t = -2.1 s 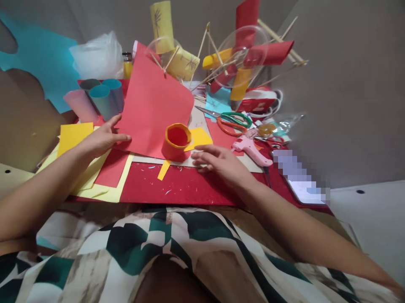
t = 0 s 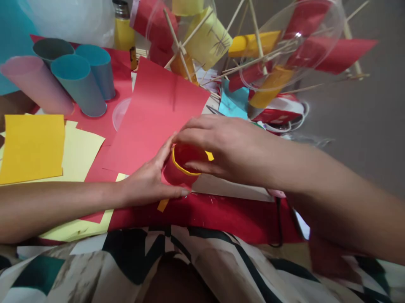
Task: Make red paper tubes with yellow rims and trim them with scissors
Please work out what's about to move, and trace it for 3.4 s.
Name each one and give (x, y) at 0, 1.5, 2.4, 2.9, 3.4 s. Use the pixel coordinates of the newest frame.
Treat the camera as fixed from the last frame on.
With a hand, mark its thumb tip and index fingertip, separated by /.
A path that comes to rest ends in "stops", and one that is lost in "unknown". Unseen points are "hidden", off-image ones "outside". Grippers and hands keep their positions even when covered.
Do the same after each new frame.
red paper tube with yellow rim: (184, 166) (183, 164) (180, 168) (187, 170) (193, 184)
large red paper sheet: (158, 114) (158, 114) (154, 128) (157, 130) (164, 144)
scissors with orange and green handles: (214, 110) (238, 123) (246, 152) (229, 150) (231, 162)
left hand: (193, 193)/(180, 133) (183, 183)/(174, 135) (118, 153)/(108, 123) (113, 142)/(110, 134) (150, 172)/(143, 183)
right hand: (183, 164)/(180, 156) (247, 137)/(254, 132) (213, 165)/(230, 160) (203, 158)/(219, 154) (203, 171)/(217, 167)

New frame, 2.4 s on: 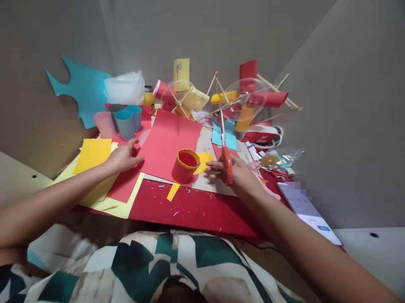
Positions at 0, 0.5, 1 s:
red paper tube with yellow rim: (185, 167) (189, 167) (193, 173)
large red paper sheet: (168, 145) (169, 144) (174, 150)
scissors with orange and green handles: (225, 151) (217, 154) (217, 159)
left hand: (144, 157)/(140, 141) (144, 148)/(142, 144) (165, 165)/(160, 171)
right hand: (206, 162)/(220, 160) (201, 161)/(213, 159) (200, 166)/(210, 165)

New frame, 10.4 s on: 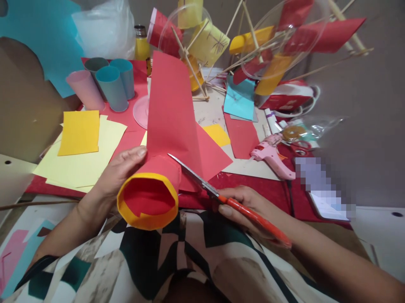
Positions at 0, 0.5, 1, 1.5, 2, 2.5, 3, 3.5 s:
red paper tube with yellow rim: hidden hidden hidden (148, 192) (136, 197) (146, 205) (131, 202) (63, 172)
large red paper sheet: (206, 156) (206, 156) (206, 156) (206, 156) (206, 156) (206, 156) (206, 156) (170, 160)
scissors with orange and green handles: (225, 199) (221, 190) (220, 197) (217, 195) (214, 197) (215, 198) (210, 192) (197, 176)
red paper offcut strip: hidden hidden hidden (170, 125) (157, 122) (162, 128) hidden hidden
right hand: (214, 216)/(232, 217) (210, 205)/(227, 211) (212, 213)/(222, 211) (205, 209)/(222, 210) (205, 214)/(217, 212) (204, 215)/(212, 213) (199, 211)/(222, 207) (193, 193)/(204, 181)

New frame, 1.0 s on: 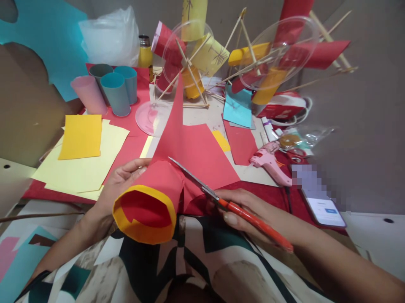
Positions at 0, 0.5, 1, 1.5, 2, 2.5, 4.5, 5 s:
red paper tube with yellow rim: hidden (154, 199) (142, 204) (152, 212) (136, 209) (67, 178) hidden hidden
large red paper sheet: (201, 158) (201, 158) (201, 158) (201, 158) (201, 158) (172, 166) (88, 166) (114, 146)
scissors with orange and green handles: (225, 204) (222, 201) (217, 203) (218, 205) (213, 199) (199, 182) (80, 184) (130, 126)
red paper offcut strip: hidden (175, 132) (163, 129) (169, 135) hidden hidden hidden hidden
right hand: (218, 221)/(226, 218) (210, 217)/(227, 217) (211, 222)/(221, 219) (210, 223)/(216, 220) (204, 219)/(226, 214) (196, 200)/(207, 187) (100, 173)/(91, 172) (135, 137)/(136, 133)

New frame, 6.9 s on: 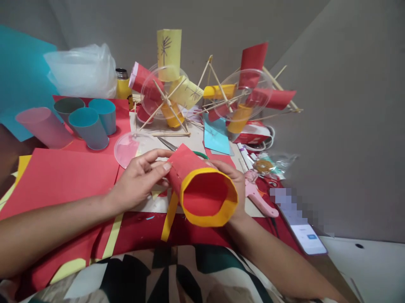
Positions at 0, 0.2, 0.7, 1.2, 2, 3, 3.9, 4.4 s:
red paper tube with yellow rim: (199, 185) (200, 201) (193, 220) (188, 219) (190, 154) (167, 160) (158, 166) (163, 178)
left hand: (181, 166)/(179, 160) (179, 169)/(184, 164) (179, 175)/(193, 171) (175, 174)/(191, 170) (175, 164)/(174, 166) (160, 152)/(170, 156) (165, 159)/(166, 163) (171, 162)/(175, 168)

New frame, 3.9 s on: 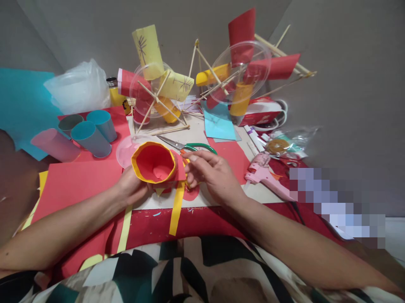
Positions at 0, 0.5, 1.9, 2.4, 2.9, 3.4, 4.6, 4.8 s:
red paper tube with yellow rim: (154, 165) (160, 176) (184, 174) (181, 190) (182, 197) (184, 188) (178, 186) (178, 186)
left hand: (160, 157)/(162, 161) (165, 159)/(171, 165) (151, 157)/(169, 146) (163, 162)/(176, 159) (168, 171)/(179, 166) (162, 167)/(173, 156) (170, 179)/(172, 162) (157, 166)/(170, 161)
right hand: (185, 156)/(183, 160) (178, 165)/(179, 168) (189, 166)/(185, 161) (186, 180)/(171, 171) (182, 185)/(170, 179) (189, 177)/(174, 168) (182, 177)/(171, 171) (185, 177)/(173, 170)

